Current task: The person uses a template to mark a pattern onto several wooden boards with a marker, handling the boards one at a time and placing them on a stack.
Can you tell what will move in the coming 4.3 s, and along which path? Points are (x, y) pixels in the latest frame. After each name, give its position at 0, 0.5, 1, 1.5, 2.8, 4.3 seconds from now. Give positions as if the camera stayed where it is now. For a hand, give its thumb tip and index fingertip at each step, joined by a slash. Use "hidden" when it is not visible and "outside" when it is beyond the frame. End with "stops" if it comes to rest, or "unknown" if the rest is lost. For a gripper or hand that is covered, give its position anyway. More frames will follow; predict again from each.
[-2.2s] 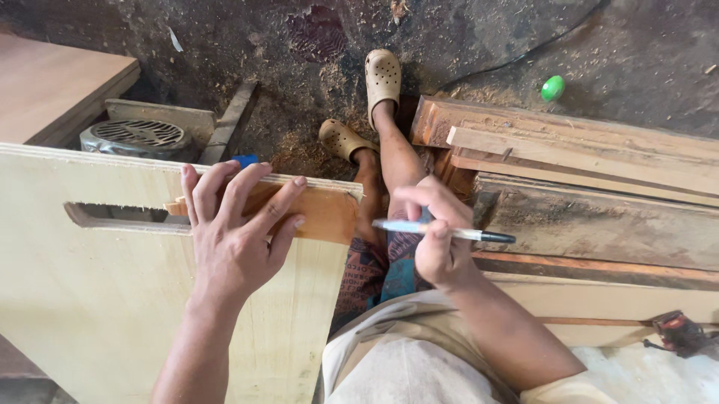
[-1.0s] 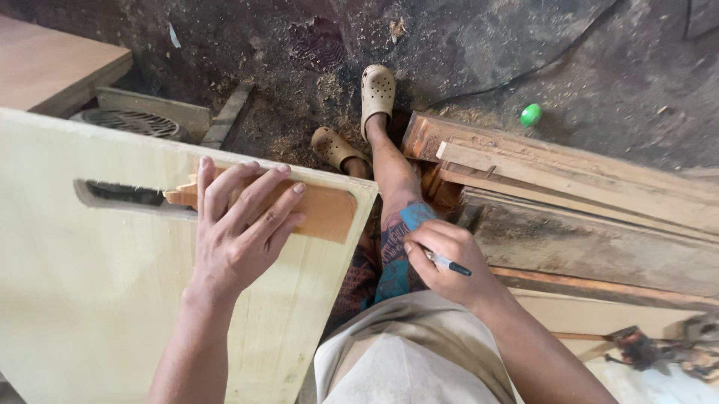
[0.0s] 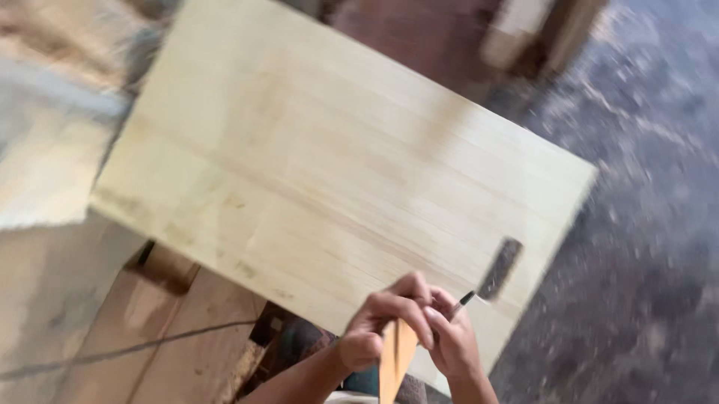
orange-brown wooden template: (395, 357) (162, 190) (204, 182) (175, 157) stops
white pen with black cap: (462, 303) (226, 106) (189, 158) (165, 174) (193, 119) (191, 119)
left hand: (375, 339)/(425, 341) (121, 219)/(88, 214) (206, 204)/(184, 211) (162, 199)/(157, 197) (179, 209)/(162, 202) (181, 211)/(169, 205)
right hand: (429, 309)/(419, 292) (204, 125)/(210, 112) (189, 153)/(160, 131) (167, 174)/(144, 147) (192, 124)/(169, 110) (186, 119)/(171, 108)

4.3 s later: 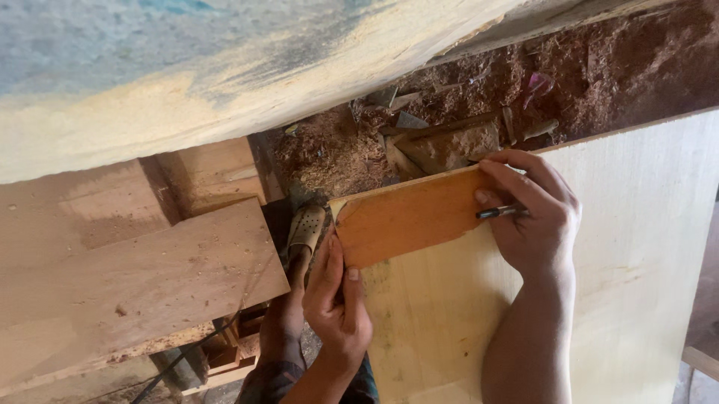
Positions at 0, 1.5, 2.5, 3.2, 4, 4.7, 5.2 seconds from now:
orange-brown wooden template: (416, 215) (416, 216) (416, 215) (417, 217) (416, 215) (422, 215) (456, 204)
white pen with black cap: (500, 211) (502, 211) (502, 208) (503, 209) (501, 208) (541, 246) (398, 180)
left hand: (348, 268)/(336, 238) (350, 266)/(340, 239) (346, 261)/(307, 219) (371, 250)/(304, 199) (366, 237)/(353, 204) (369, 233)/(364, 217) (368, 230)/(357, 208)
right hand: (481, 186)/(486, 163) (488, 190)/(484, 164) (480, 189)/(483, 162) (481, 191)/(482, 165) (479, 192)/(480, 167) (502, 196)/(507, 170) (357, 209)/(354, 210)

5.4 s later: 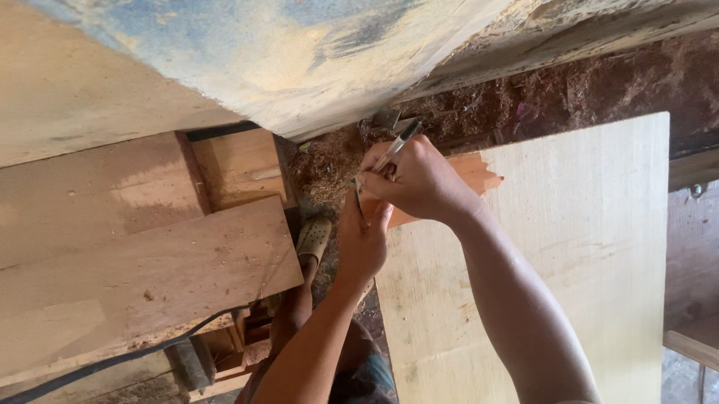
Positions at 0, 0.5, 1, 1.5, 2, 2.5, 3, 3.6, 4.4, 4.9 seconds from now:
orange-brown wooden template: (466, 176) (464, 177) (424, 200) (499, 228) (638, 204) (645, 154) (643, 140) stops
white pen with black cap: (393, 148) (380, 153) (597, 181) (683, 204) (715, 247) (708, 150) (691, 163) (686, 170) (694, 179) (697, 178)
left hand: (386, 201)/(370, 187) (386, 204)/(379, 188) (382, 212)/(355, 183) (478, 209)/(480, 181) (649, 119)/(649, 108) (636, 149)/(641, 110) (613, 133)/(618, 112) (607, 130)/(610, 116) (603, 130)/(609, 117) (600, 128)/(604, 117)
right hand: (370, 178)/(371, 177) (361, 180)/(363, 184) (549, 154)/(549, 157) (636, 208)/(635, 181) (685, 217)/(687, 213) (679, 151)/(712, 137) (672, 153)/(693, 142) (674, 161)/(695, 139) (668, 163)/(691, 147) (670, 162)/(690, 147)

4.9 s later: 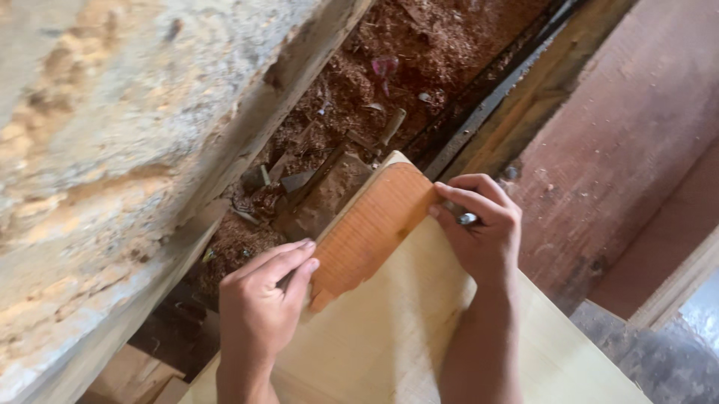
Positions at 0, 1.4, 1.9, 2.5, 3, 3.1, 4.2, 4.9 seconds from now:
orange-brown wooden template: (371, 230) (369, 229) (368, 228) (368, 228) (406, 201) (404, 197) (407, 205) (396, 214)
white pen with black cap: (465, 218) (465, 217) (467, 218) (463, 214) (456, 211) (457, 204) (459, 140) (588, 275)
left hand: (311, 257)/(307, 240) (299, 265)/(303, 249) (299, 266)/(302, 252) (298, 263)/(299, 248) (416, 177)/(376, 161) (418, 174)/(378, 170) (418, 181)/(371, 184) (412, 182)/(374, 183)
right hand: (433, 207)/(438, 185) (431, 207)/(438, 185) (432, 207)/(437, 185) (431, 206)/(438, 184) (436, 205)/(440, 184) (436, 205)/(442, 184) (416, 145)/(413, 146) (560, 250)/(549, 244)

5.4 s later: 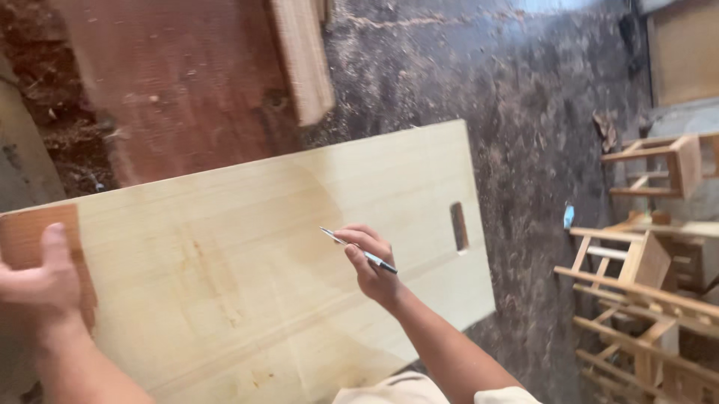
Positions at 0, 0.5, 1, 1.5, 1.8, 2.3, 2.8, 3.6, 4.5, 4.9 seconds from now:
orange-brown wooden template: (47, 260) (155, 324) (166, 377) (184, 370) (252, 368) (365, 174) outside outside outside outside
white pen with black cap: (359, 251) (495, 209) (481, 208) (486, 188) (544, 172) (606, 58) outside outside hidden hidden
pale yellow plywood board with handle slot: (258, 275) (258, 275) (311, 251) (292, 226) (342, 218) (421, 77) outside outside outside outside
left hand: (64, 230)/(5, 218) (186, 298)/(116, 310) (134, 385)/outside (161, 380)/(144, 371) (220, 371)/(211, 361) (341, 153)/(339, 140) outside outside outside outside
right hand: (350, 244)/(337, 238) (488, 205)/(486, 214) (466, 206)/(467, 218) (483, 188)/(487, 206) (534, 163)/(528, 182) (597, 51)/(589, 67) outside outside outside outside

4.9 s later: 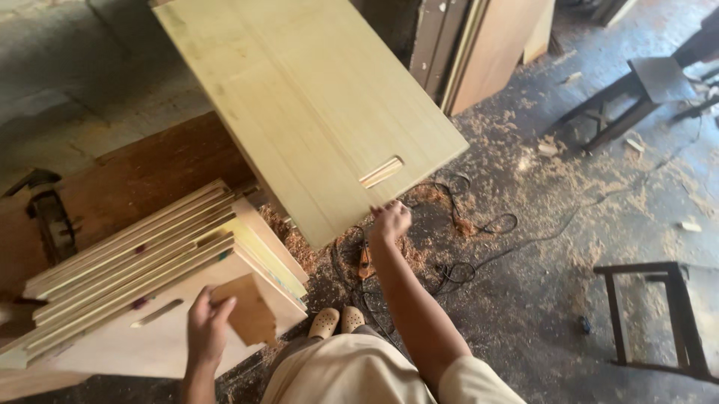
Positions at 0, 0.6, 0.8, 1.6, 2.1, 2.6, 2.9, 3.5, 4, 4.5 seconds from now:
orange-brown wooden template: (247, 310) (272, 323) (260, 340) outside outside outside outside outside outside outside
white pen with black cap: hidden (387, 174) hidden hidden hidden hidden outside outside outside hidden
pale yellow plywood board with handle slot: (309, 101) (309, 86) (309, 95) (309, 95) (309, 95) hidden hidden hidden hidden hidden
pinkish plywood board with handle slot: (163, 331) (163, 331) (163, 331) (163, 331) (190, 333) (182, 382) outside outside outside outside
left hand: (234, 301)/(234, 292) (258, 316)/(255, 308) (244, 329)/(240, 322) outside outside outside outside outside outside outside
right hand: (393, 206)/(386, 205) (374, 174)/(369, 172) (372, 173)/(366, 171) (149, 326)/(141, 314) (134, 347)/(132, 332) outside outside outside outside outside

